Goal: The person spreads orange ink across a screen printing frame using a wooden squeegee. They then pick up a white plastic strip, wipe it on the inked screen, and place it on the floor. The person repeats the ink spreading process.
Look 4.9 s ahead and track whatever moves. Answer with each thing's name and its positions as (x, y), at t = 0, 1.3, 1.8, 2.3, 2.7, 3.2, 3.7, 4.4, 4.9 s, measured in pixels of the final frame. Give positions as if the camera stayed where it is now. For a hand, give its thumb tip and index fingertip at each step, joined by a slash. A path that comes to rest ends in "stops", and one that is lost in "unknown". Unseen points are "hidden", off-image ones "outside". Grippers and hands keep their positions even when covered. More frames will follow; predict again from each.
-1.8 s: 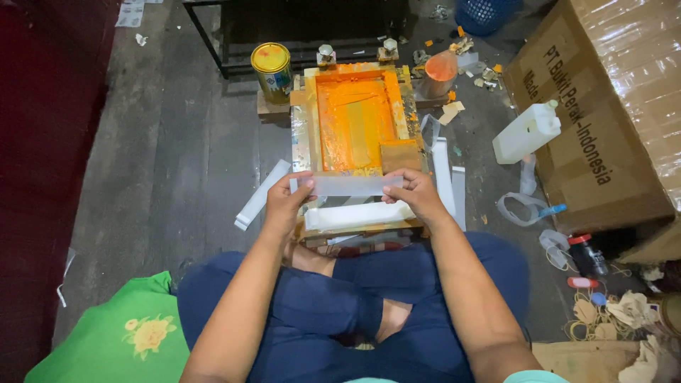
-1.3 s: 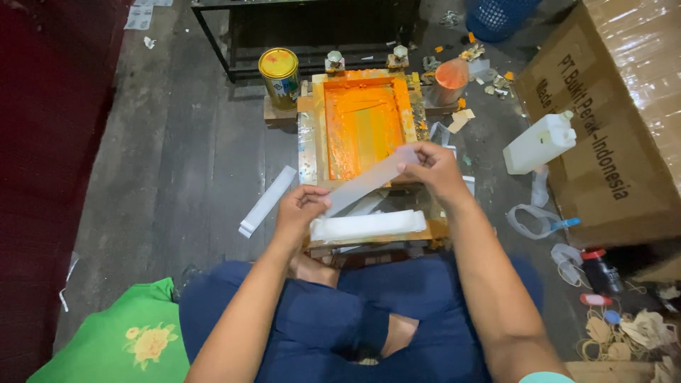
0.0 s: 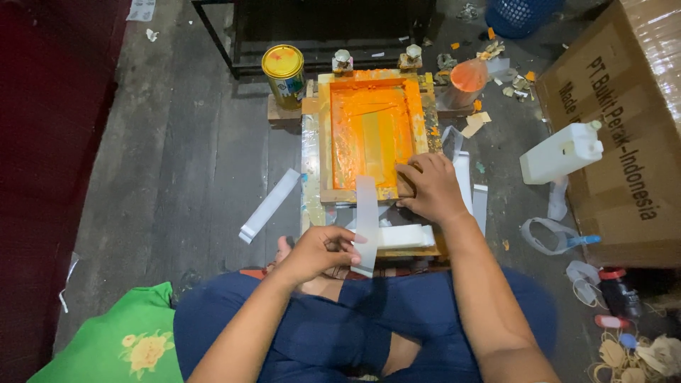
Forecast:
translucent white plastic strip: (366, 226) (365, 174) (370, 170) stops
wooden screen printing frame with orange ink: (372, 136) (374, 111) stops
wooden squeegee: (406, 181) (430, 124) stops
left hand: (361, 263)/(361, 242) (362, 207)/(352, 189) (378, 234)/(369, 212) stops
right hand: (402, 202)/(399, 170) (410, 155)/(421, 131) stops

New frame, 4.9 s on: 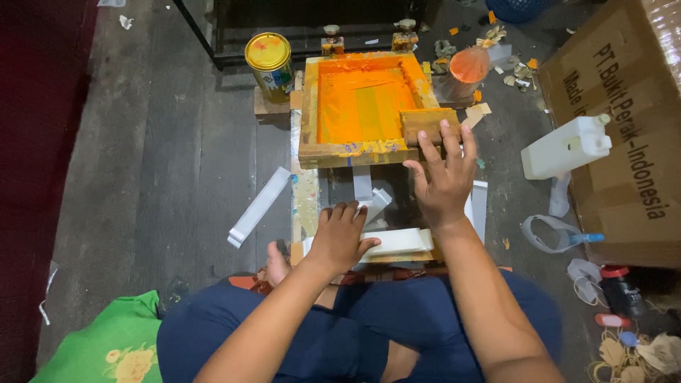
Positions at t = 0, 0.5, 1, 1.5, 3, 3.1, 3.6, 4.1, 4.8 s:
wooden screen printing frame with orange ink: (367, 109) (367, 109) (367, 109) (367, 109) (368, 112) (368, 112) (368, 117) (368, 131) (366, 132)
wooden squeegee: (428, 126) (428, 126) (427, 126) (427, 127) (425, 135) (425, 135) (422, 143) (410, 175) (405, 181)
left hand: (379, 241)/(364, 211) (379, 242)/(364, 210) (379, 242)/(366, 210) (378, 241)/(368, 211) (380, 239)/(368, 208) (380, 239)/(369, 208) (378, 223)/(376, 205) (356, 216)/(353, 197) (353, 221)/(348, 198)
right hand: (406, 159)/(420, 133) (406, 160)/(420, 134) (405, 161)/(419, 135) (404, 163)/(419, 137) (405, 167)/(418, 144) (405, 167)/(418, 144) (405, 175)/(419, 144) (398, 202)/(404, 165) (398, 205)/(394, 172)

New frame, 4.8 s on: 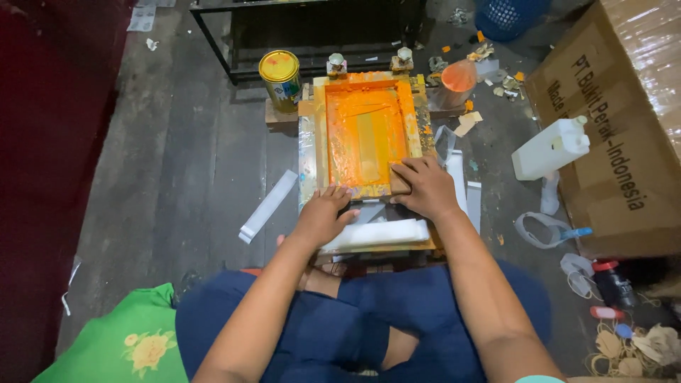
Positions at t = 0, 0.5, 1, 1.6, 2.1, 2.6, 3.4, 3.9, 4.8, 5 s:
wooden squeegee: (403, 178) (399, 178) (374, 138) (382, 181) (380, 156) (371, 141) (373, 142) (372, 158) (370, 138) (370, 151)
left hand: (356, 212)/(351, 193) (354, 220)/(342, 192) (342, 191)/(328, 165) (343, 212)/(330, 183) (343, 204)/(332, 181) (341, 193)/(330, 169) (341, 199)/(331, 169) (341, 203)/(330, 174) (337, 192)/(327, 165) (338, 197)/(327, 169)
right hand: (397, 200)/(393, 169) (398, 185)/(390, 169) (381, 145)/(368, 130) (388, 190)/(376, 176) (386, 166)/(373, 157) (375, 154)/(364, 136) (375, 151)/(368, 144) (376, 172)/(367, 150) (371, 149)/(366, 138) (375, 163)/(366, 144)

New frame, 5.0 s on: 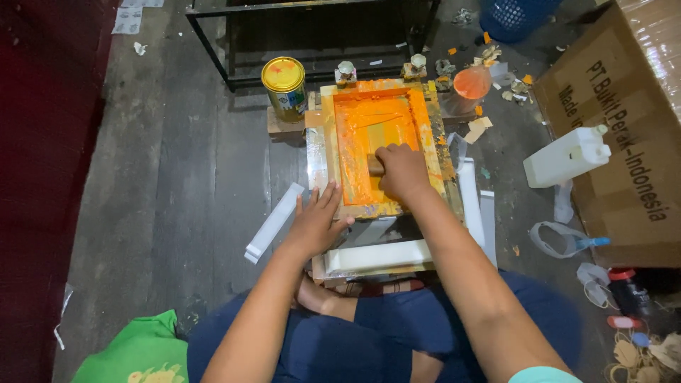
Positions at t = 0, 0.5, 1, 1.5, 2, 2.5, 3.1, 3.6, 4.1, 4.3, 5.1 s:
wooden squeegee: (383, 166) (389, 190) (380, 145) (389, 191) (387, 167) (382, 162) (390, 189) (379, 157) (382, 182) (386, 195) (379, 165)
left hand: (354, 219)/(339, 188) (357, 237)/(339, 202) (352, 208)/(339, 181) (353, 231)/(340, 201) (357, 223)/(339, 190) (355, 215)/(339, 184) (359, 237)/(340, 200) (351, 209)/(338, 181) (353, 222)/(338, 192) (355, 235)/(339, 201) (355, 214)/(338, 183)
right hand: (388, 179)/(378, 158) (399, 201)/(386, 190) (383, 159)/(373, 146) (399, 203)/(385, 185) (396, 179)/(383, 166) (387, 181)/(374, 152) (401, 199)/(385, 186) (385, 170)/(374, 150) (388, 197)/(380, 172) (394, 205)/(386, 195) (386, 171)/(383, 166)

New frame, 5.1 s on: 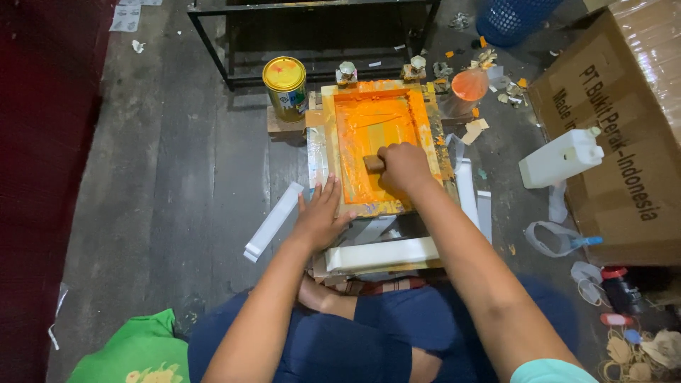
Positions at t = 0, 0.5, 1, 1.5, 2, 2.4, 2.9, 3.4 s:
wooden squeegee: (380, 164) (385, 195) (378, 151) (380, 173) (388, 183) (379, 150) (389, 196) (381, 162)
left hand: (356, 212)/(339, 182) (358, 235)/(342, 201) (354, 209)/(341, 180) (357, 212)/(342, 181) (360, 237)/(344, 202) (354, 210)/(343, 180) (363, 235)/(345, 203) (356, 217)/(344, 186)
right hand: (386, 170)/(383, 166) (394, 207)/(387, 193) (387, 159)/(384, 157) (390, 188)/(375, 164) (399, 192)/(388, 188) (390, 158)/(375, 146) (400, 204)/(384, 186) (392, 169)/(378, 157)

